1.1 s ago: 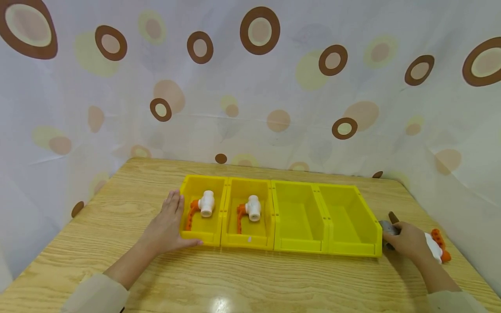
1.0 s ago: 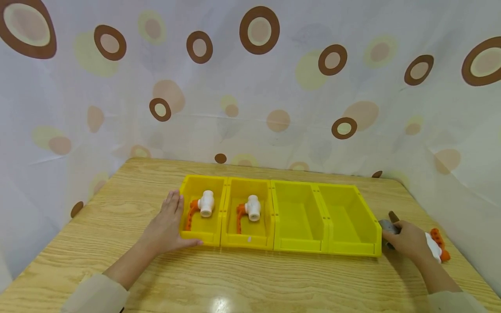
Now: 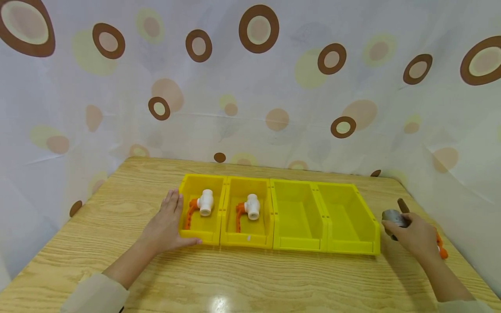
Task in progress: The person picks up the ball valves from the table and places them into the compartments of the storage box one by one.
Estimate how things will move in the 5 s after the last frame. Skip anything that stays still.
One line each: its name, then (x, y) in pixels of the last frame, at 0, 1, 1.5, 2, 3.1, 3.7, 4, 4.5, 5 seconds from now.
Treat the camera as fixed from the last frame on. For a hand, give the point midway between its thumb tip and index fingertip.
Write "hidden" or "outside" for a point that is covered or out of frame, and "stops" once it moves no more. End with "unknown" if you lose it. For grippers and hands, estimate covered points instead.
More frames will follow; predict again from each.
metal ball valve with dark handle: (396, 219) (389, 210) (383, 209) (370, 208) (342, 210) (328, 209) (322, 208) (311, 208) (302, 208)
right hand: (393, 217) (385, 210) (379, 209) (364, 208) (338, 208) (325, 207) (319, 207) (308, 207) (299, 208)

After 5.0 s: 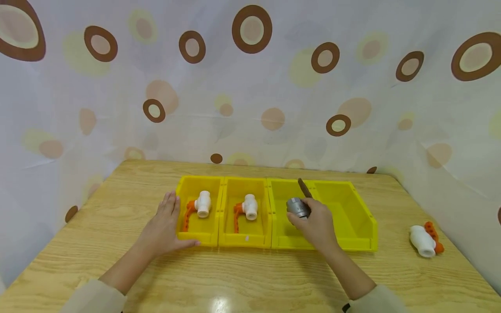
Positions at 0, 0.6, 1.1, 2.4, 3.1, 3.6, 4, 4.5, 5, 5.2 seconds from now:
metal ball valve with dark handle: (299, 207) (292, 209) (290, 211) (287, 217) (286, 219) (286, 219) (286, 218) (289, 221) stops
right hand: (297, 207) (290, 209) (288, 213) (289, 215) (289, 215) (289, 214) (290, 212) (300, 199) (313, 198) (312, 200)

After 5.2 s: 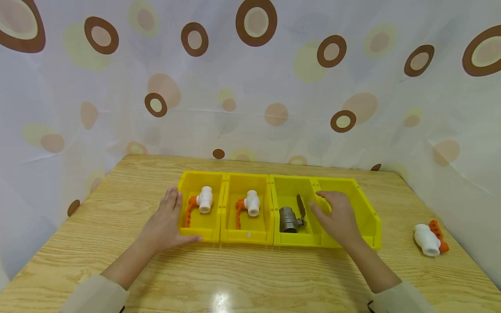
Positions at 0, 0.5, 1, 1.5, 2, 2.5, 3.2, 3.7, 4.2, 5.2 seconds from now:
right hand: (316, 198) (318, 206) (326, 210) (335, 210) (343, 209) (349, 211) (366, 208) (385, 205) (401, 209) (420, 223)

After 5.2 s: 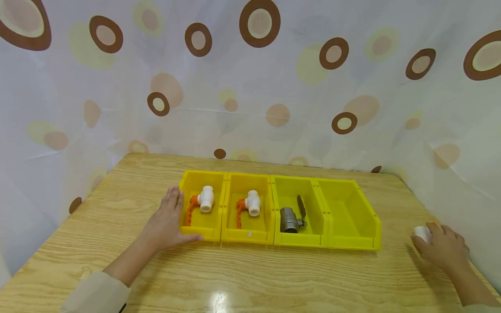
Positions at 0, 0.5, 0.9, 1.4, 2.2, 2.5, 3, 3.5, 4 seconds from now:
white ball valve with orange handle: (428, 239) (427, 238) (427, 238) (427, 238) (423, 237) (422, 237) (420, 236) (417, 235) (411, 234)
right hand: (419, 225) (420, 230) (421, 232) (422, 232) (417, 232) (417, 232) (415, 232) (412, 230) (406, 228)

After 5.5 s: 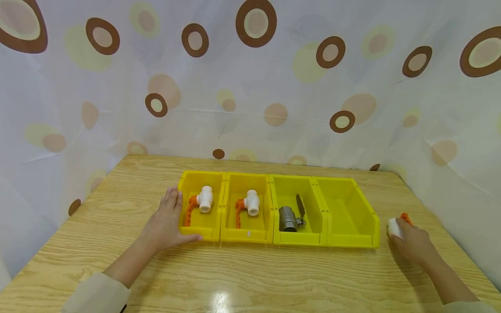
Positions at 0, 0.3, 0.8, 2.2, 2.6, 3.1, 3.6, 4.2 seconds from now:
white ball valve with orange handle: (399, 230) (399, 229) (398, 229) (397, 230) (398, 227) (401, 222) (397, 219) (395, 215)
right hand: (395, 223) (396, 223) (396, 222) (395, 224) (396, 221) (398, 218) (394, 215) (391, 213)

